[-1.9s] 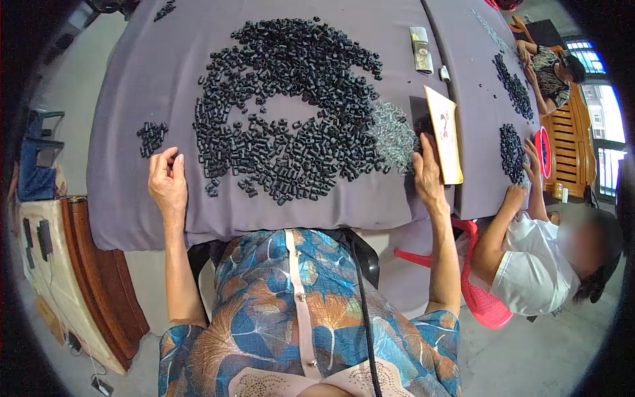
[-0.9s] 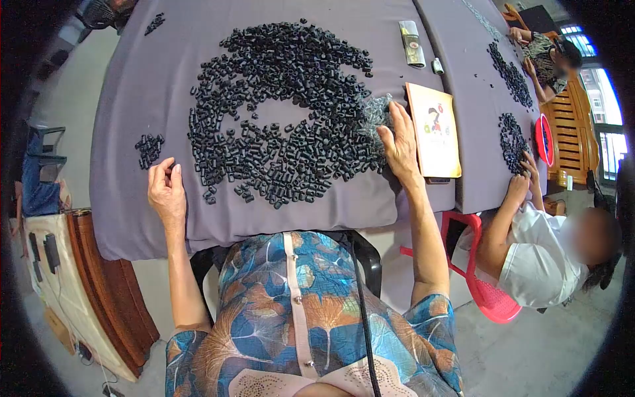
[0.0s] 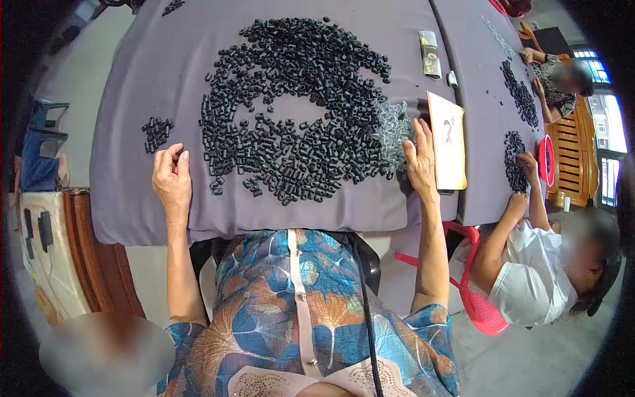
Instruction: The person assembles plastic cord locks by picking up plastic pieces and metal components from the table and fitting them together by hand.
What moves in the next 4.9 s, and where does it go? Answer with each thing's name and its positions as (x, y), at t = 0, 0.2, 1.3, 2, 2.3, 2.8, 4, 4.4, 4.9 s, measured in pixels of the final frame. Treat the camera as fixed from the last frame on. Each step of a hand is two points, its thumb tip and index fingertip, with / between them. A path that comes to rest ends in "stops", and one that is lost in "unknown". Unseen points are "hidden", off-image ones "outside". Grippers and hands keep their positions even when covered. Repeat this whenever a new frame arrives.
small metal spring: hidden hidden hidden hidden hidden hidden (412, 103) (386, 132) (350, 164)
left hand: (185, 153)/(180, 146) (185, 152)/(181, 145) (185, 153)/(181, 146) (185, 153)/(180, 145) (183, 153)/(178, 146) (184, 152)/(179, 143) (171, 158)/(165, 149) (262, 156)/(264, 147) (345, 165)/(347, 163)
right hand: (404, 141)/(417, 121) (404, 149)/(418, 128) (406, 147)/(425, 127) (398, 138)/(410, 117) (414, 143)/(418, 121) (414, 132)/(420, 101) (412, 105)/(414, 105) (390, 132)/(389, 129) (353, 170)/(353, 168)

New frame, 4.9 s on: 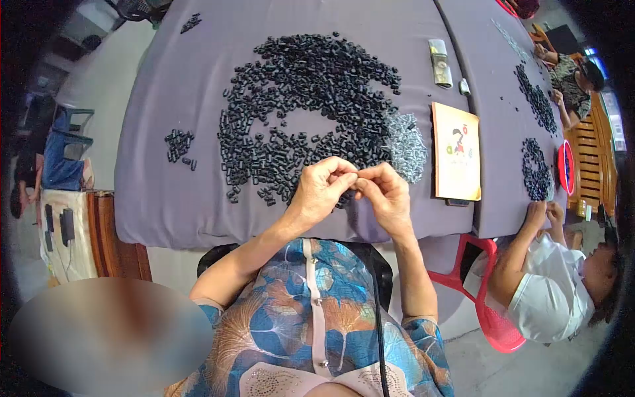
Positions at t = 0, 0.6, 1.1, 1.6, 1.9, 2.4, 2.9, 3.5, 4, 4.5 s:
black cord lock body: hidden hidden hidden hidden hidden hidden (405, 121) (300, 169) (292, 180) (314, 193)
small metal spring: (357, 175) (364, 176) (380, 165) (391, 180) (400, 183) (395, 184) (396, 184) (364, 189) (329, 191) (328, 189)
left hand: (352, 175)/(355, 173) (359, 173)/(356, 179) (357, 163)/(356, 176) (389, 161)/(382, 171) (415, 131)/(417, 126) (413, 128)/(412, 125) (405, 125)/(404, 122) (300, 173)/(302, 159) (292, 183)/(293, 172) (313, 197)/(313, 187)
right hand: (360, 180)/(360, 179) (373, 178)/(372, 174) (381, 177)/(384, 164) (397, 182)/(396, 181) (405, 188)/(406, 185) (399, 186)/(399, 186) (399, 187)/(399, 186) (372, 187)/(371, 185) (339, 189)/(338, 181) (337, 188)/(333, 185)

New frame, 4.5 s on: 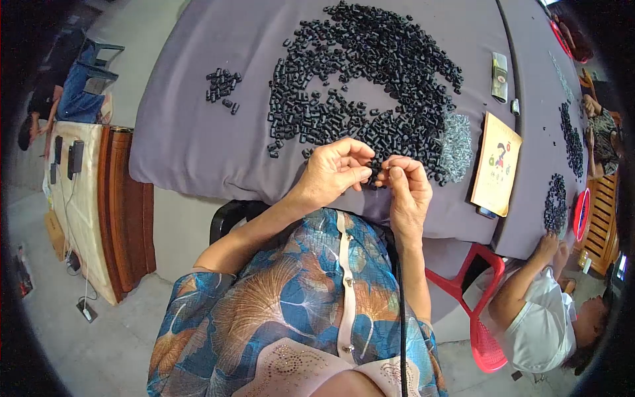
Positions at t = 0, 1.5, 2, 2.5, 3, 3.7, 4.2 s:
black cord lock body: (371, 166) (329, 146) (316, 150) (315, 143) (359, 150) (364, 157) (365, 164)
small metal spring: (385, 166) (331, 148) hidden hidden hidden hidden hidden
black cord lock plunger: hidden hidden (337, 83) (360, 97) (372, 145) (369, 158) (370, 164)
left hand: (369, 170)/(371, 160) (323, 148)/(329, 147) (311, 154)/(318, 147) (309, 145)/(316, 138) (353, 153)/(357, 146) (360, 158)/(365, 149) (361, 166)/(364, 159)
right hand: (395, 168)/(391, 164) (340, 153)/(336, 140) (348, 90)/(344, 85) (366, 104)/(363, 97) (381, 149)/(374, 140) (375, 161)/(373, 152) (372, 168)/(370, 160)

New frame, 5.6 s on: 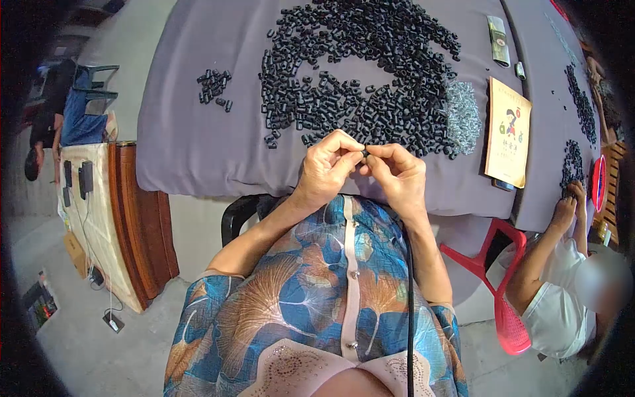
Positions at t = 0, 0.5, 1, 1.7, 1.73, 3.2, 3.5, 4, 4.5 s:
black cord lock body: (363, 153) (363, 155) (360, 155) hidden hidden (302, 129) (249, 112) (239, 102) (243, 98)
left hand: (359, 154)/(361, 152) (357, 158)/(359, 158) (357, 154)/(359, 150) (355, 167)/(361, 151) (355, 167)/(361, 152) (297, 128)/(300, 124) (247, 114)/(247, 110) (239, 104)/(233, 98) (314, 125)/(314, 121)
right hand: (371, 157)/(367, 152) (367, 159)/(364, 155) (362, 166)/(363, 158) (353, 181)/(353, 160) (354, 181)/(354, 161) (480, 119)/(482, 115) (483, 120)/(484, 116) (486, 119)/(488, 113) (485, 128)/(489, 120)

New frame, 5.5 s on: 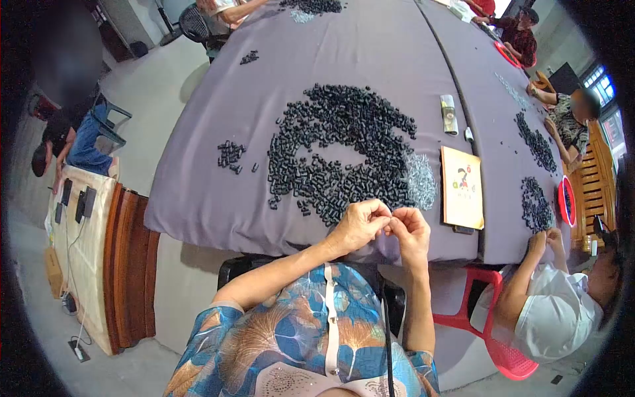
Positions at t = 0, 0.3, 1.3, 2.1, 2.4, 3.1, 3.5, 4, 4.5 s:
small metal spring: (391, 216) (399, 205) (364, 217) (373, 207) (373, 208) (369, 206) (369, 206) (349, 184) (343, 188)
black cord lock body: hidden hidden hidden hidden hidden (315, 155) (321, 155) (337, 172) (341, 184)
left hand: (389, 218)/(389, 219) (393, 211)/(394, 208) (360, 215)/(361, 212) (295, 165)/(295, 162) (311, 153)/(313, 150) (313, 158)/(311, 154) (320, 159)/(318, 154) (334, 174)/(335, 167) (338, 187)/(340, 177)
right hand: (391, 218)/(395, 214) (406, 203)/(407, 199) (363, 224)/(363, 218) (376, 207)/(376, 210) (376, 210)/(376, 212) (372, 208)/(372, 209) (371, 209)/(371, 209) (353, 188)/(354, 184) (347, 193)/(348, 189)

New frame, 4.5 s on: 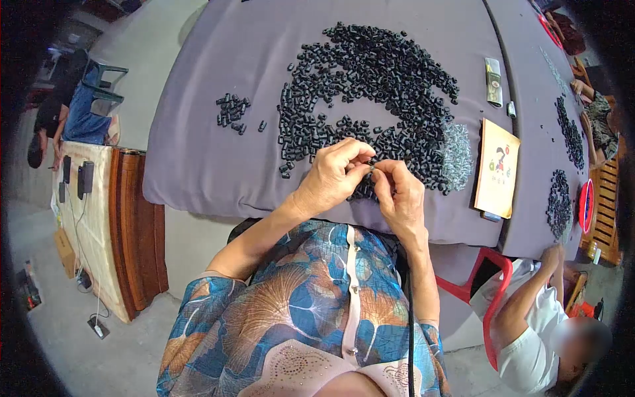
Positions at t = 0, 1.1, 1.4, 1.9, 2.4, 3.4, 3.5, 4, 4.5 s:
small metal spring: (373, 167) (348, 173) hidden hidden hidden hidden hidden hidden hidden
black cord lock body: (371, 163) (346, 172) (327, 163) (308, 161) (318, 147) (352, 162) stops
black cord lock plunger: hidden hidden hidden (327, 106) (356, 131) (356, 163) stops
left hand: (367, 165)/(371, 153) (347, 179)/(347, 172) (326, 168)/(325, 160) (309, 164)/(308, 158) (315, 151)/(315, 145) (347, 161)/(351, 153) stops
right hand: (378, 174)/(380, 169) (351, 171)/(357, 174) (329, 150)/(335, 148) (330, 104)/(330, 100) (362, 128)/(361, 128) (360, 168)/(358, 159) stops

